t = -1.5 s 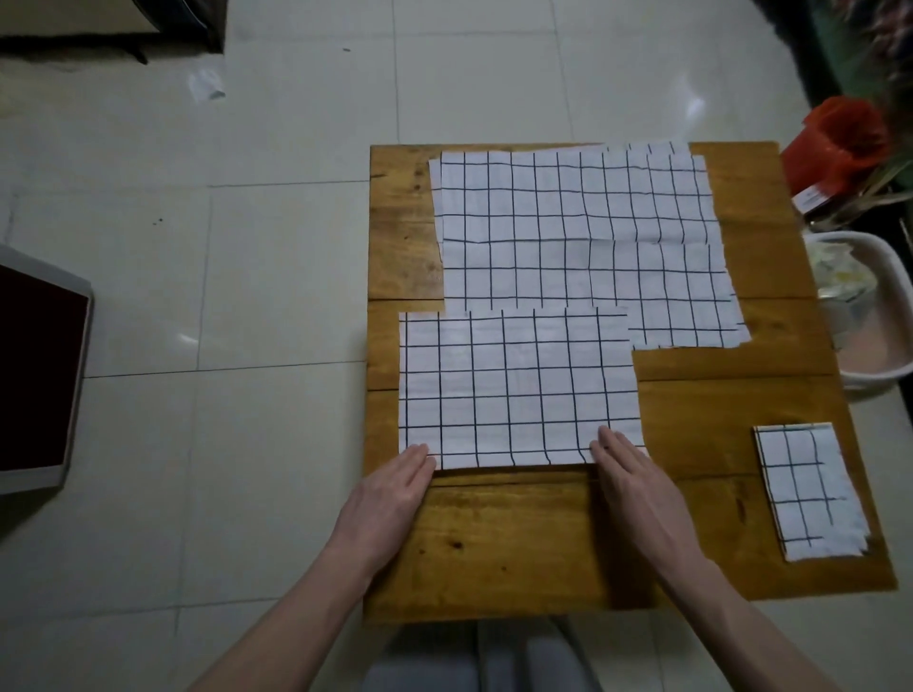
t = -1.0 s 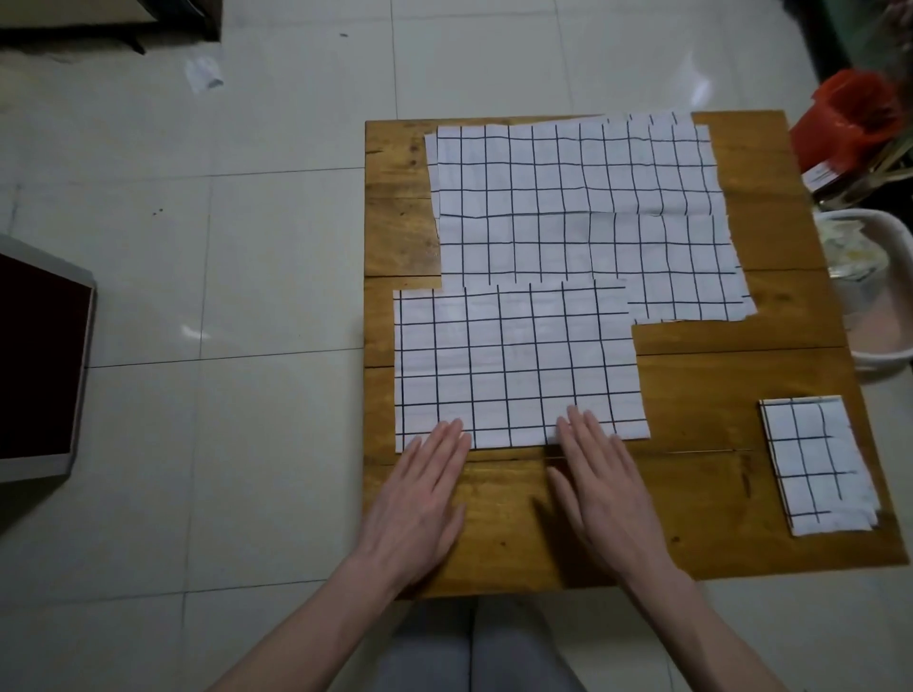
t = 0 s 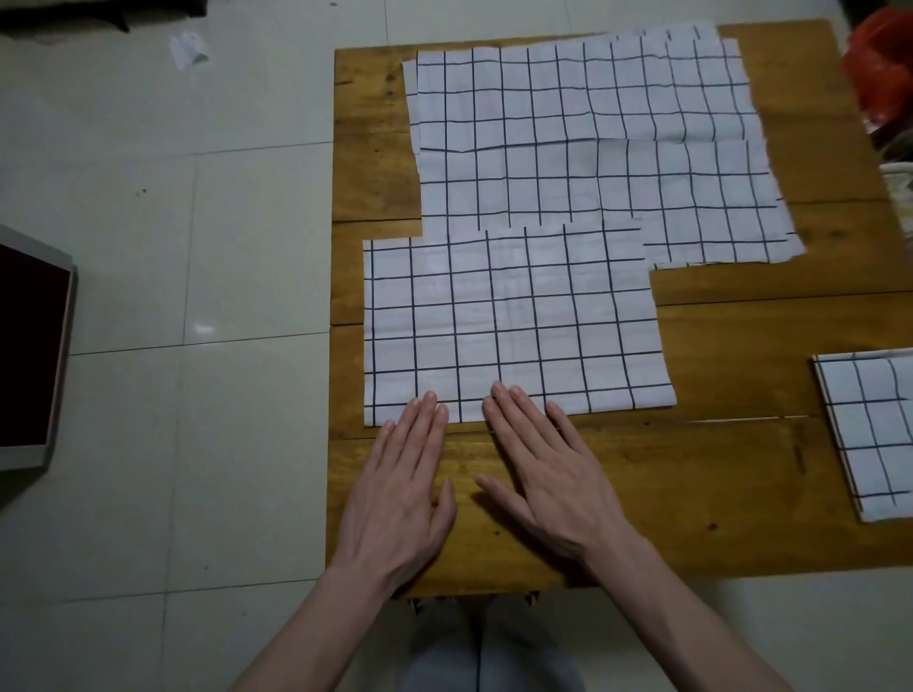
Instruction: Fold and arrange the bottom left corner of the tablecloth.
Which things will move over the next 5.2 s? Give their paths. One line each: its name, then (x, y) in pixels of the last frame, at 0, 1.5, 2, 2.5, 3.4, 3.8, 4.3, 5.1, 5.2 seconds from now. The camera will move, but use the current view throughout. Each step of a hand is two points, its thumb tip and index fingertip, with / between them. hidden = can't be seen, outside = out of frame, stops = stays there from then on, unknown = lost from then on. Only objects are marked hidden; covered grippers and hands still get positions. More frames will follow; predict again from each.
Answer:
white grid-patterned cloth: (512, 321) (507, 324) (508, 329) (513, 336) (477, 332) (443, 338) stops
left hand: (449, 477)/(436, 409) (472, 478)/(457, 409) (519, 474)/(518, 411) (528, 481)/(524, 417) (421, 449)/(403, 402) (411, 467)/(395, 405) (402, 481)/(394, 406) (402, 469)/(389, 413) (406, 473)/(387, 414)
right hand: (479, 472)/(494, 399) (627, 413)/(644, 377) (627, 392)/(676, 379) (639, 387)/(678, 368) (502, 381)/(512, 327) (409, 415)/(401, 367) (395, 442)/(401, 370) (474, 434)/(495, 366) (470, 436)/(494, 366)

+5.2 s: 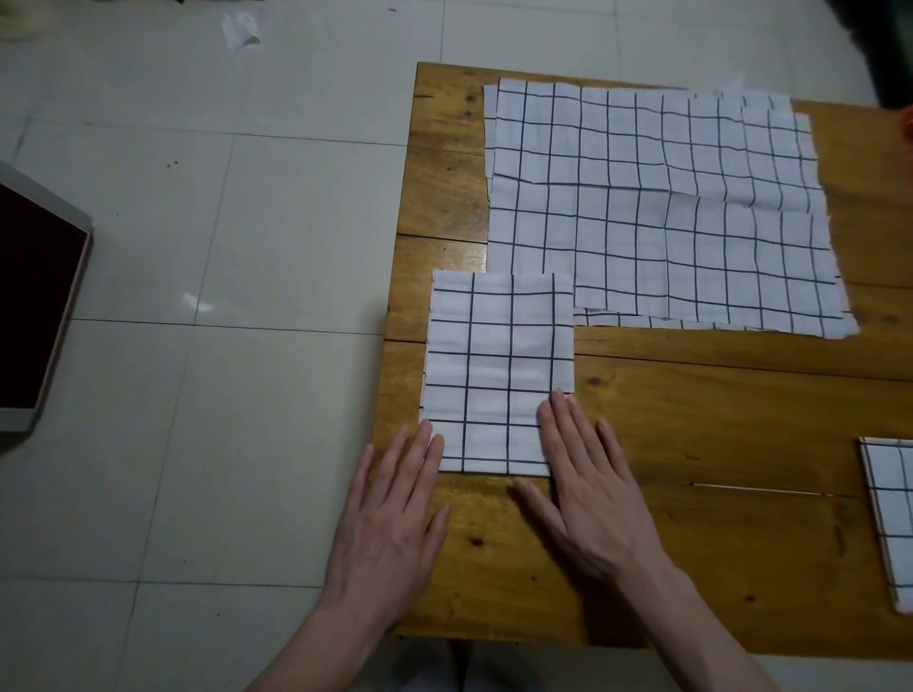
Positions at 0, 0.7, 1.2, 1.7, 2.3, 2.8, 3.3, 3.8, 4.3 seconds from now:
white grid-patterned cloth: (499, 371) (522, 379) (539, 402) (539, 399) (539, 399) (539, 401) (539, 403) (551, 406) (548, 407)
left hand: (447, 504)/(431, 439) (501, 552)/(493, 485) (429, 495)/(431, 438) (484, 543)/(480, 466) (461, 523)/(461, 457) (465, 528)/(457, 457) (476, 540)/(458, 460) (506, 541)/(479, 467) (549, 546)/(537, 471)
right hand: (519, 476)/(547, 405) (534, 467)/(543, 431) (506, 527)/(520, 461) (489, 533)/(501, 466) (494, 539)/(516, 468) (572, 542)/(605, 477) (589, 541)/(613, 478) (624, 509)/(652, 467) (618, 466)/(663, 453)

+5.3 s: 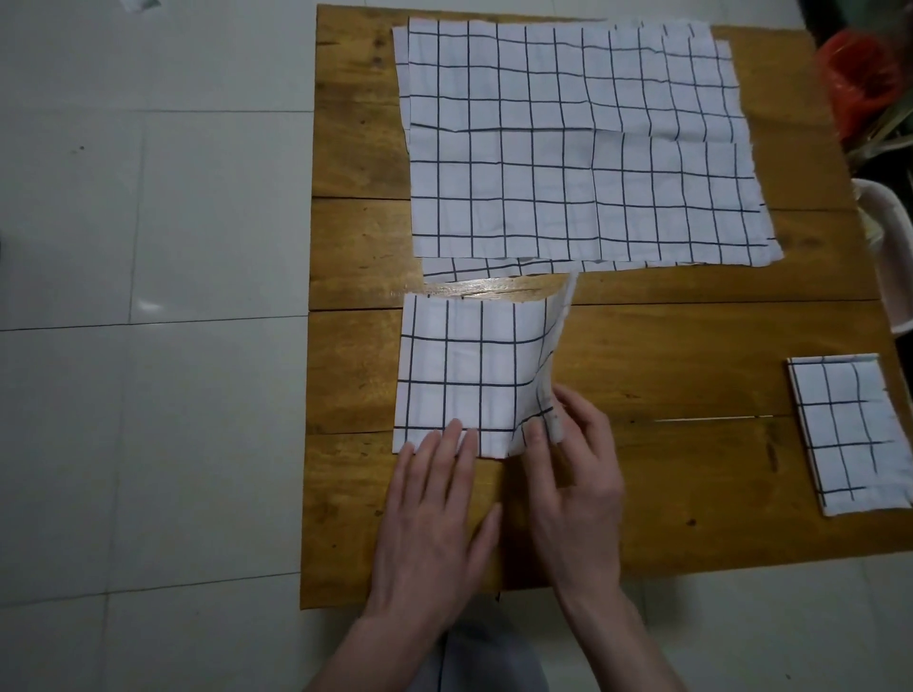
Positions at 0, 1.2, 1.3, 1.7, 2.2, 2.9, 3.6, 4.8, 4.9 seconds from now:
white grid-patterned cloth: (485, 371) (450, 368) (450, 366) (452, 370) (477, 369) (477, 365) (476, 369) (474, 394) (467, 406)
left hand: (494, 504)/(464, 433) (418, 504)/(413, 444) (419, 502)/(410, 444) (406, 458)/(378, 398) (443, 485)/(429, 421) (450, 491)/(433, 419) (427, 486)/(414, 418) (432, 437)/(414, 392) (439, 439)/(421, 393)
right hand: (538, 429)/(542, 396) (438, 443)/(432, 401) (447, 431)/(438, 393) (483, 416)/(480, 379) (475, 437)/(492, 393) (452, 487)/(460, 415) (524, 467)/(546, 401) (491, 391)/(512, 349) (493, 390)/(508, 370)

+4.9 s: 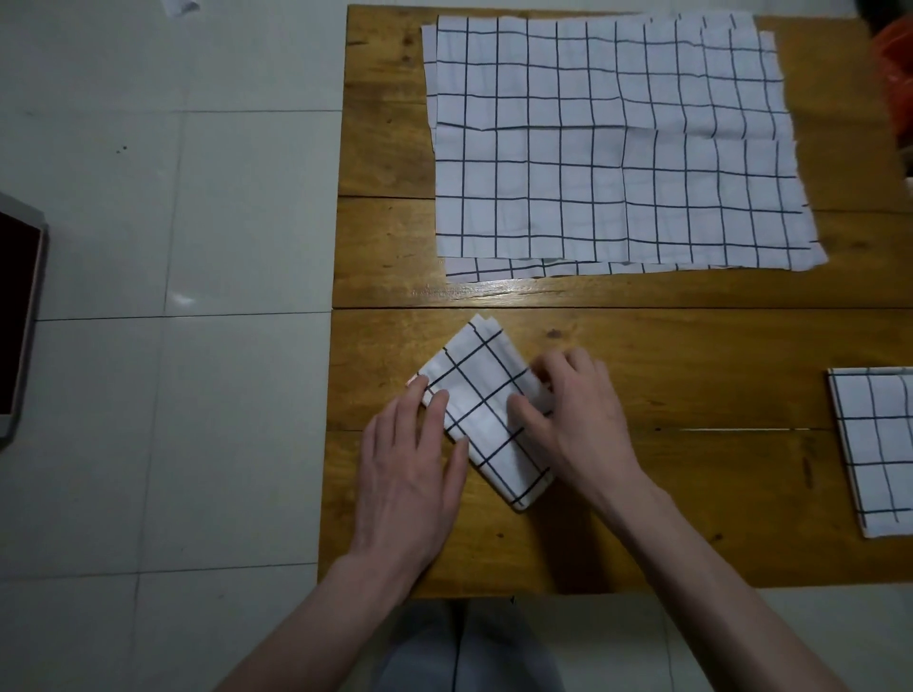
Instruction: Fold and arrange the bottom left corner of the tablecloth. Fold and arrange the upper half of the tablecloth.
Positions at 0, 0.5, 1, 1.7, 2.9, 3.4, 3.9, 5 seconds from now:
white grid-patterned cloth: (485, 408) (505, 411) (540, 421) (737, 444) (775, 459) stops
left hand: (456, 440)/(439, 393) (452, 399)/(420, 365) (483, 371)/(493, 375) (666, 407)/(655, 372) (715, 435)/(712, 415) (765, 431)/(739, 408) unknown
right hand: (512, 392)/(528, 372) (532, 399)/(526, 386) (589, 414)/(573, 420) (803, 434)/(792, 433) (816, 439)/(812, 440) (882, 447)/(870, 431) unknown

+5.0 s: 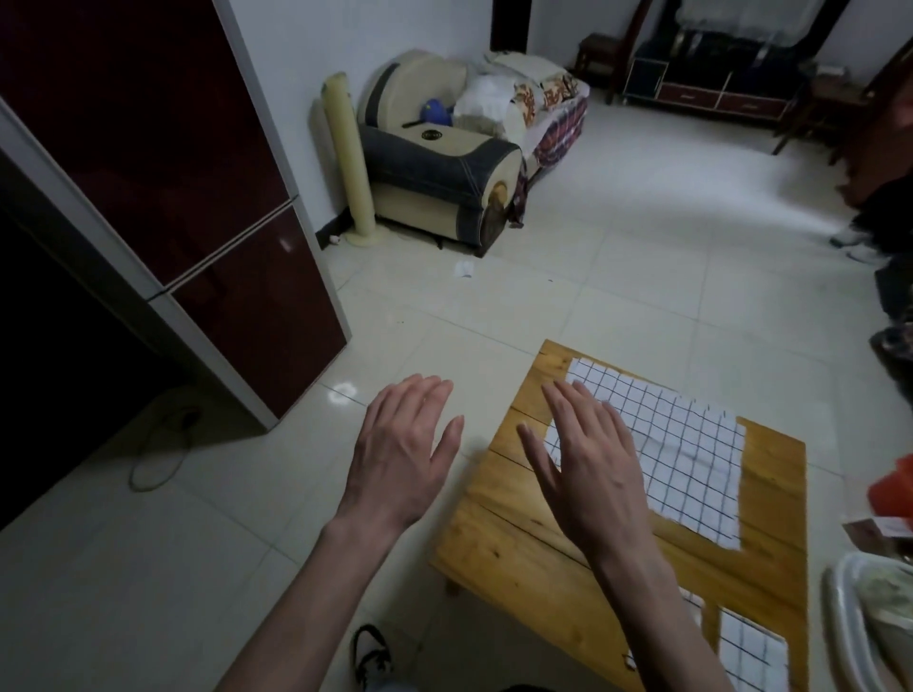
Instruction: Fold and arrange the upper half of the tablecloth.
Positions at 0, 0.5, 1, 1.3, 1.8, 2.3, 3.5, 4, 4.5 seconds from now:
left hand: (455, 416)/(444, 386) (351, 332)/(357, 308) (393, 266)/(400, 249) (451, 231)/(458, 216) (519, 208)/(529, 199) (571, 161)/(585, 157) (763, 174)/(787, 175) (821, 218)/(847, 231) (801, 261)/(814, 279)
right hand: (524, 427)/(550, 388) (414, 347)/(450, 314) (439, 287)/(471, 273) (492, 257)/(520, 251) (545, 237)/(575, 239) (593, 185)/(622, 192) (755, 191)/(784, 210) (800, 223)/(811, 252) (760, 253)/(749, 274)

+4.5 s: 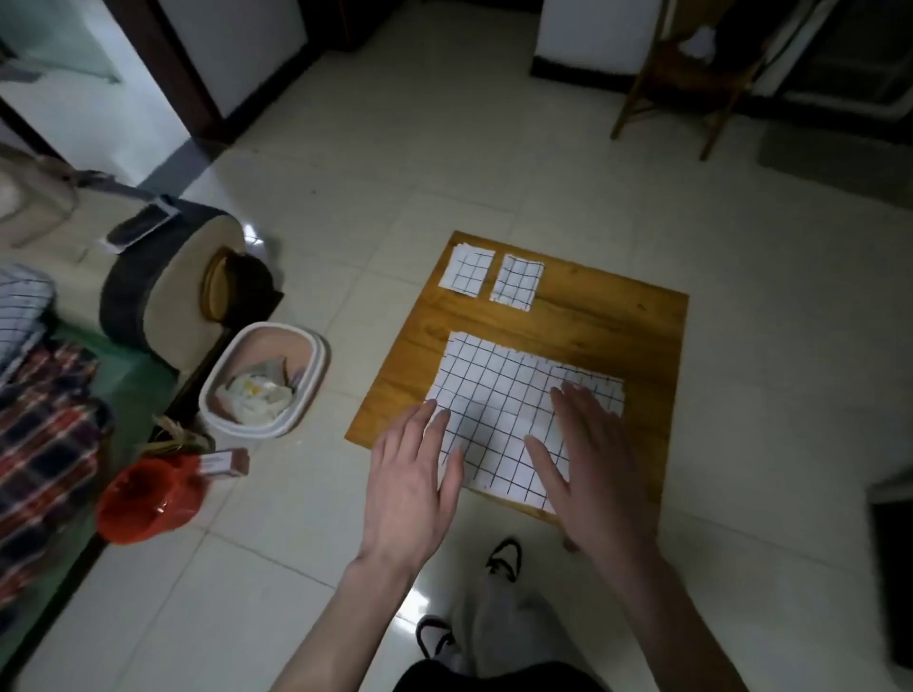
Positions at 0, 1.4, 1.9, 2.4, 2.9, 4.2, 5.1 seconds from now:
white grid-patterned cloth: (516, 417) (516, 417) (517, 418) (517, 417) (520, 402) (531, 357) (527, 389)
left hand: (454, 447)/(444, 414) (497, 406)/(498, 392) (499, 419)/(503, 405) (501, 412)/(502, 407) (488, 395)/(491, 390) (453, 329)/(452, 326) (434, 395)/(448, 385)
right hand: (530, 442)/(554, 394) (544, 425)/(553, 407) (535, 430)/(538, 418) (539, 426)/(539, 423) (547, 413)/(547, 409) (606, 384)/(607, 385) (619, 472)/(614, 437)

